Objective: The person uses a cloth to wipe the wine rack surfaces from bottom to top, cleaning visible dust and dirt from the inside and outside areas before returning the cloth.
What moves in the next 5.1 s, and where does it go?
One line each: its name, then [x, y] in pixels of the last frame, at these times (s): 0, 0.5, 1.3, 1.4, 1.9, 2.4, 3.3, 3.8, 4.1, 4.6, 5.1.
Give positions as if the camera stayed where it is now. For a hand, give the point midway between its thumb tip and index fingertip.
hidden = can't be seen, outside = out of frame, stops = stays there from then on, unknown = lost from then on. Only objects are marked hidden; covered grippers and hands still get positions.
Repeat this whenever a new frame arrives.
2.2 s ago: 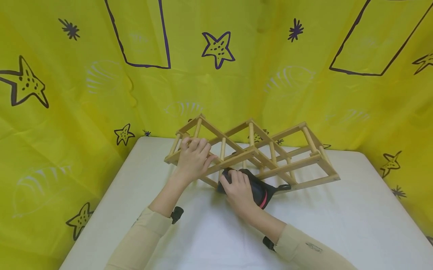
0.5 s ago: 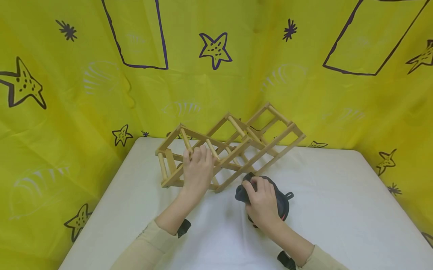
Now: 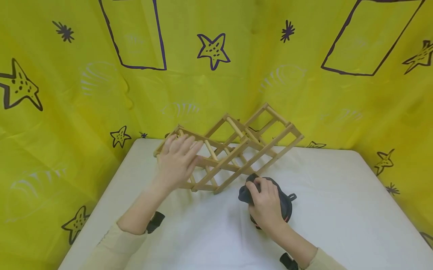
wooden lattice wine rack: [229, 149] [228, 148] [226, 154] [227, 156] [230, 161] [232, 164] stops
black cloth mitt with pink stripe: [267, 199] [276, 200] [281, 201] [283, 202] [283, 202] [286, 203] [290, 202] [292, 203] [293, 202] [298, 201] [298, 200]
left hand: [205, 150] [189, 147] [198, 159] [201, 161] [211, 172] [224, 178] [225, 176] [226, 180] [232, 181] [241, 179] [233, 161]
right hand: [255, 192] [263, 193] [268, 193] [269, 194] [270, 194] [274, 194] [277, 193] [279, 193] [281, 192] [285, 191] [285, 189]

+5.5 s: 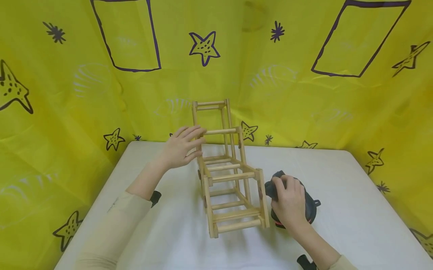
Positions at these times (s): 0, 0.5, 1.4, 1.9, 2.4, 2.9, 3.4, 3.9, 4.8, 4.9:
wooden lattice wine rack: [226, 167] [225, 167] [219, 164] [208, 160] [200, 159] [199, 160] [200, 162] stops
black cloth mitt with pink stripe: [292, 199] [294, 199] [312, 197] [320, 195] [318, 195] [317, 196] [320, 198] [286, 191] [285, 189] [291, 192]
left hand: [207, 147] [205, 153] [203, 157] [202, 162] [208, 165] [212, 167] [222, 167] stops
right hand: [280, 189] [282, 189] [298, 186] [307, 184] [306, 184] [305, 184] [310, 187] [281, 184] [274, 179] [278, 183]

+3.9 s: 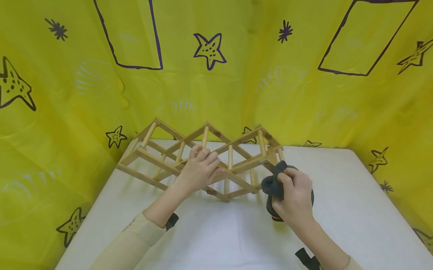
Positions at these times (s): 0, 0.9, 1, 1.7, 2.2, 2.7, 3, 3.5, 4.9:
black cloth mitt with pink stripe: [288, 191] [287, 188] [293, 191] [287, 191] [284, 186] [291, 193] [286, 189] [296, 196] [289, 146]
right hand: [283, 183] [276, 178] [279, 182] [271, 183] [271, 178] [278, 182] [274, 180] [284, 186] [269, 139]

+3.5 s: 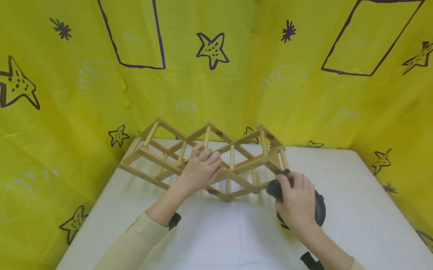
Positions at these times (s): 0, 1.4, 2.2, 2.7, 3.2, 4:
black cloth mitt with pink stripe: [298, 197] [291, 147] [297, 152] [292, 148] [293, 148] [298, 155]
right hand: [286, 187] [271, 139] [277, 142] [273, 139] [273, 141] [275, 145]

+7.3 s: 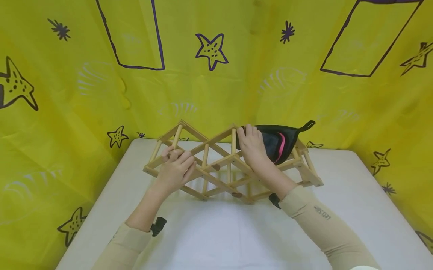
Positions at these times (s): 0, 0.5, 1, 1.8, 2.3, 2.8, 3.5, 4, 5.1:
black cloth mitt with pink stripe: [269, 143] [273, 146] [272, 146] [271, 144] [273, 143] [271, 139] [271, 178] [271, 198] [256, 202]
right hand: [247, 137] [249, 143] [248, 143] [245, 140] [247, 136] [248, 133] [246, 183] [253, 203] [234, 200]

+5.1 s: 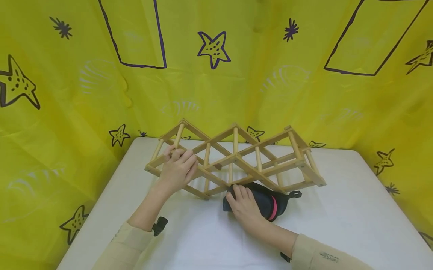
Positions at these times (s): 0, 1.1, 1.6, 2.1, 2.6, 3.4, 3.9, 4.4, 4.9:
black cloth mitt with pink stripe: [258, 202] [260, 205] [262, 206] [261, 205] [257, 202] [265, 208] [253, 199] [238, 181] [237, 181]
left hand: [199, 163] [199, 164] [198, 164] [198, 163] [195, 160] [190, 158] [192, 161] stops
right hand: [236, 200] [238, 206] [239, 206] [239, 206] [239, 201] [246, 202] [237, 195] [215, 177] [211, 175]

